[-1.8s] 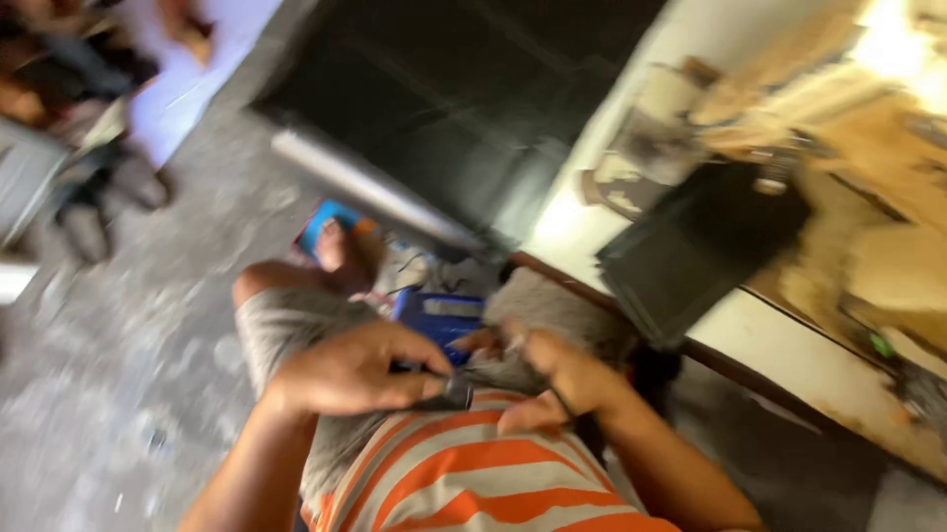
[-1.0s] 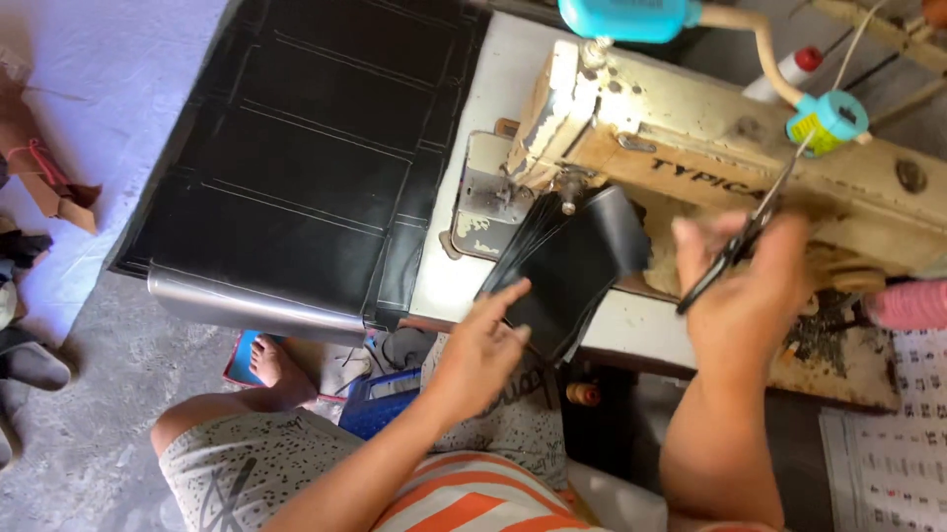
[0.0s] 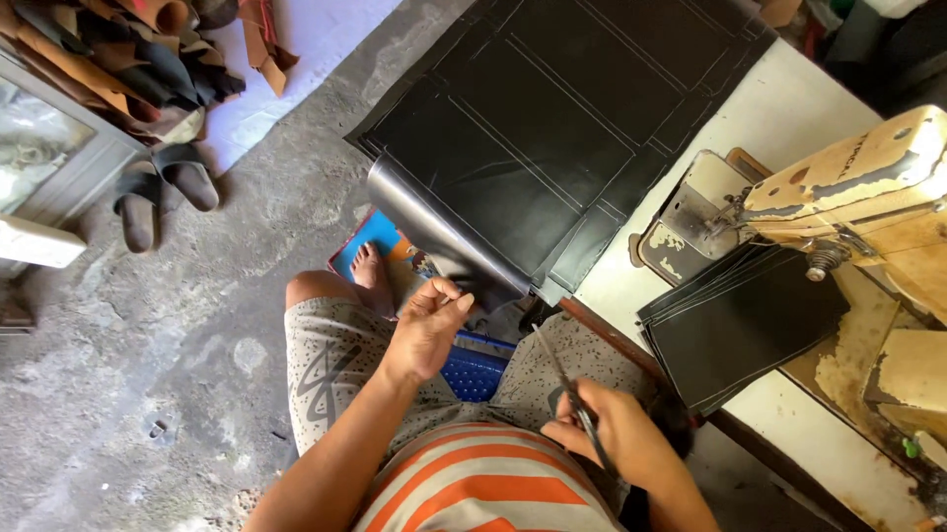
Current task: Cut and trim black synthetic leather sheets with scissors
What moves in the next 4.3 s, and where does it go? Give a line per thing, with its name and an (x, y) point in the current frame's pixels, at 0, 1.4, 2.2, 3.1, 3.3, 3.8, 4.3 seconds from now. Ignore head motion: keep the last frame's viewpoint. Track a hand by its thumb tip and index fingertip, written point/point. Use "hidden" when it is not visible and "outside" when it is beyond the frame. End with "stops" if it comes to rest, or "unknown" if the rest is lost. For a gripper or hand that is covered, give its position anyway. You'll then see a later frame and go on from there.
black-handled scissors: (571, 393) (512, 373) (511, 367) (497, 357) (490, 352) (485, 344) (470, 332)
long marked black leather sheet: (555, 133) (518, 182) (510, 181) (492, 173) stops
left hand: (466, 304)/(454, 303) (419, 364)/(414, 333) (425, 360)/(417, 330) (413, 357)/(411, 328) (417, 357)/(406, 319) (407, 350)/(403, 317) (410, 351)/(394, 308)
right hand: (550, 432)/(573, 424) (488, 396)/(507, 393) (498, 388)/(542, 402) (483, 376)/(530, 389) (472, 372)/(512, 390) (470, 363)/(510, 381) (461, 356)/(486, 371)

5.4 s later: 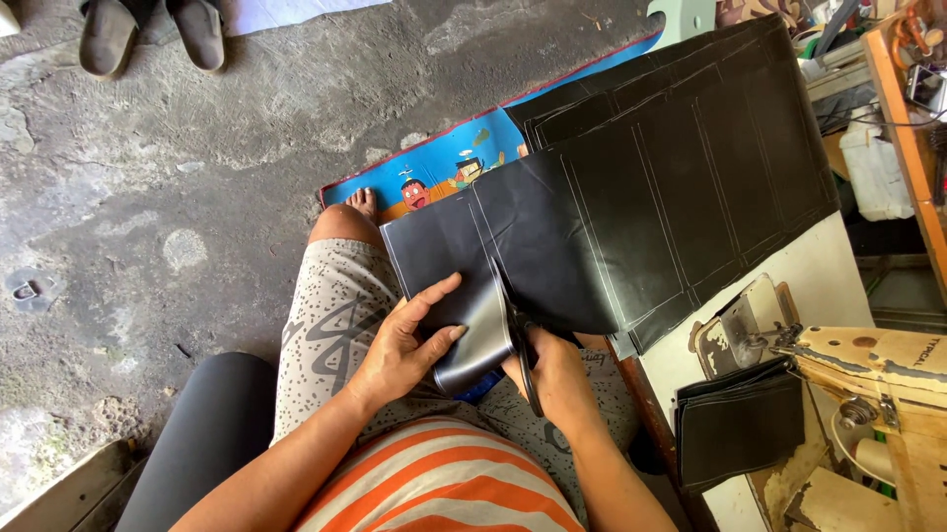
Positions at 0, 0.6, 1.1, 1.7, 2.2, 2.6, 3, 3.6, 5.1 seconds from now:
black-handled scissors: (515, 325) (511, 320) (506, 305) (499, 285) (497, 276) (490, 261) (543, 269) (716, 339) (627, 421)
long marked black leather sheet: (633, 226) (634, 227) (631, 228) (631, 225) (630, 227) (630, 227) (675, 191) stops
black leather rectangle: hidden hidden hidden hidden hidden hidden (463, 319) (562, 351) (614, 306)
left hand: (457, 329)/(456, 277) (450, 321)/(451, 276) (449, 324)/(443, 269) (450, 326)/(444, 270) (449, 327)/(442, 270) (445, 328)/(440, 273) (449, 361)/(459, 296) (476, 391)/(494, 340) (577, 415)/(574, 342)
right hand: (497, 353)/(514, 368) (498, 352)/(510, 363) (495, 344)/(508, 355) (489, 329)/(497, 328) (488, 328)/(497, 327) (483, 296)/(491, 298) (501, 288)/(481, 286) (649, 335)/(650, 333) (600, 425)/(589, 421)

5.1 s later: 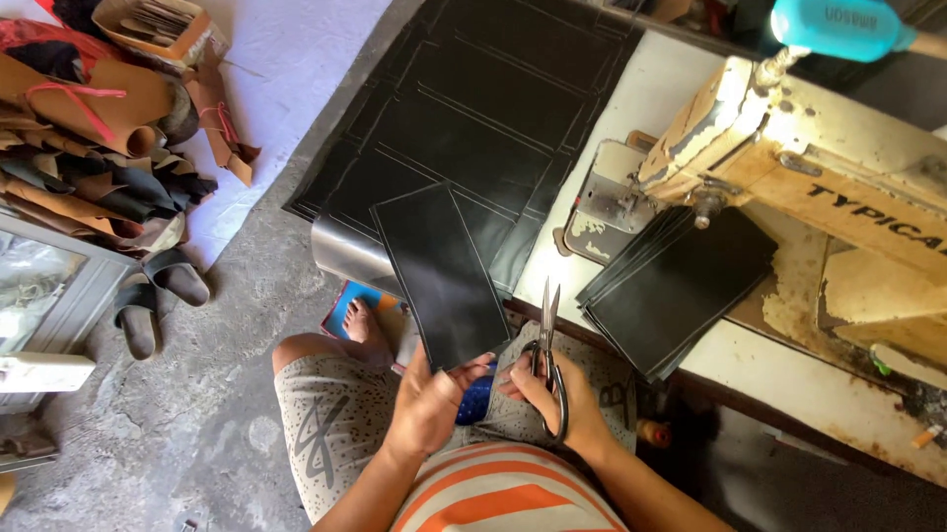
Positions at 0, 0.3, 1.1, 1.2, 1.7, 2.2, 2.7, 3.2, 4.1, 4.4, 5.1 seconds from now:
black-handled scissors: (545, 352) (545, 380) (540, 391) (536, 388) (535, 381) (534, 381) (533, 388) (566, 350) (893, 305) (746, 369) (534, 390)
long marked black leather sheet: (473, 133) (473, 133) (473, 133) (473, 133) (473, 133) (473, 133) (473, 133) (473, 133) (473, 133) (473, 133) (476, 169)
black leather rectangle: (440, 276) (446, 275) (442, 275) (443, 275) (443, 279) (442, 279) (440, 280) (457, 295) (689, 287) stops
left hand: (455, 381)/(443, 323) (504, 363)/(496, 324) (468, 365)/(476, 339) (469, 368)/(476, 342) (478, 400)/(473, 334) (473, 393)/(475, 331) (491, 396)/(477, 334) (484, 369)/(496, 344) (652, 350)/(657, 302) (653, 366)/(661, 291) (438, 338)/(427, 329)
right hand: (515, 372)/(516, 373) (519, 397)/(523, 399) (512, 398)/(514, 393) (512, 398)/(513, 393) (513, 395)/(511, 386) (509, 393)/(509, 386) (507, 397)/(511, 389) (513, 372)/(535, 376) (801, 278)/(857, 278) (690, 384)/(692, 394) (522, 429)/(535, 416)

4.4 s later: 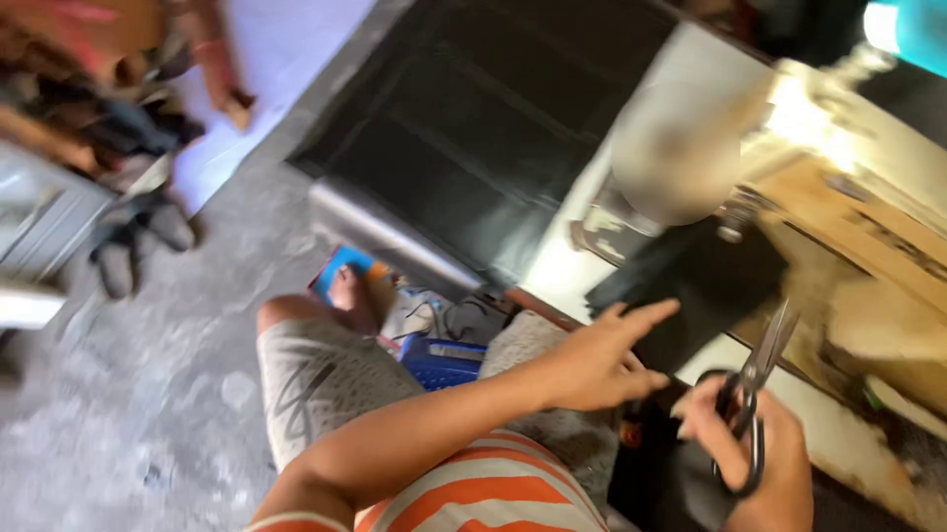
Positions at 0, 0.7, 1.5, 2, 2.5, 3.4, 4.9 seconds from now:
black-handled scissors: (747, 393) (526, 386) (480, 371) (478, 371) (480, 371) (461, 356) (429, 338)
long marked black leather sheet: (481, 133) (493, 149) (470, 193) stops
left hand: (655, 380)/(674, 304) (434, 322)/(424, 311) (388, 366)/(379, 341) (387, 366)/(379, 341) (387, 367)/(380, 343) (389, 369)/(385, 351) (374, 369)/(357, 328)
right hand: (689, 401)/(688, 410) (509, 423)/(524, 411) (463, 397)/(481, 392) (460, 394)/(484, 393) (462, 391)/(501, 395) (447, 376)/(492, 382) (410, 358)/(444, 364)

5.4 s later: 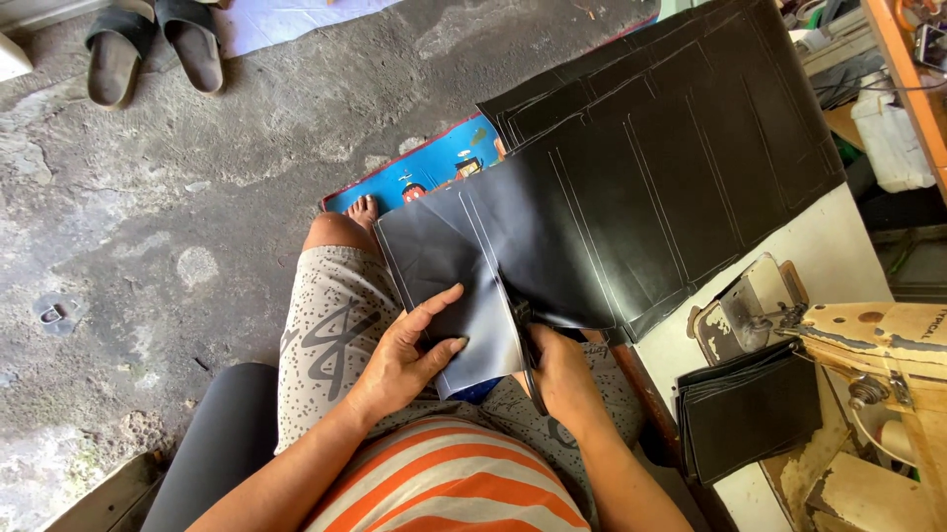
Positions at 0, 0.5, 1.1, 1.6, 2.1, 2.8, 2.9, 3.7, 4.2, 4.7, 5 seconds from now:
black-handled scissors: (521, 334) (520, 331) (510, 312) (507, 297) (504, 291) (503, 277) (503, 276) (494, 273) (517, 357) stops
long marked black leather sheet: (621, 226) (621, 226) (624, 226) (622, 227) (623, 227) (622, 225) (622, 225) (661, 188) stops
black leather rectangle: hidden hidden hidden hidden hidden hidden hidden (439, 318) (447, 317) (466, 328) (467, 329)
left hand: (457, 342)/(456, 288) (446, 334)/(451, 290) (452, 331)/(444, 274) (441, 324)/(439, 275) (440, 324)/(437, 272) (439, 326)/(431, 269) (437, 326)/(431, 269) (425, 330)/(413, 265) (434, 345)/(426, 277) (455, 355)/(446, 285) (456, 356)/(446, 283)
right hand: (498, 361)/(524, 365) (503, 356)/(524, 372) (497, 338)/(509, 341) (491, 324)/(508, 325) (495, 330)/(512, 336) (501, 319)/(516, 319) (501, 319)/(517, 320) (473, 287)/(481, 305) (487, 346)/(469, 345) (500, 371)/(496, 365) (499, 369)/(493, 362)

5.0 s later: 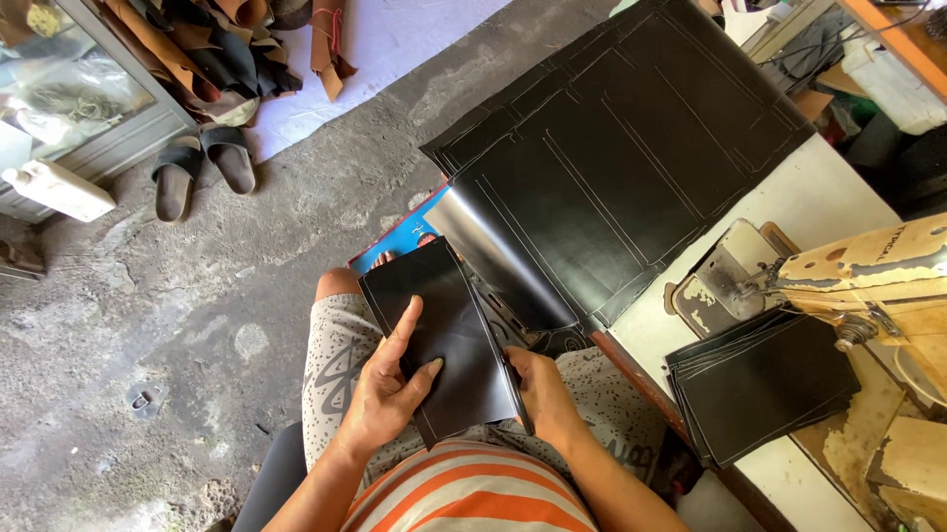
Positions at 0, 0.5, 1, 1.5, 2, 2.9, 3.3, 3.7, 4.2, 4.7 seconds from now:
black-handled scissors: (507, 365) (556, 310) (608, 311) (551, 381) (543, 367) (540, 364) (548, 361) stops
black leather rectangle: (441, 340) (477, 338) (523, 336) (486, 280) (477, 266) (470, 264) (484, 272) (484, 268) (488, 279) (492, 287)
right hand: (489, 377)/(480, 371) (542, 357)/(514, 320) (538, 334)/(538, 330) (518, 394)/(523, 392) (516, 388)/(526, 389) (515, 377)/(534, 400) (521, 378)/(534, 389) (524, 367)/(541, 388) (522, 369)/(539, 387) (523, 363)/(537, 382)

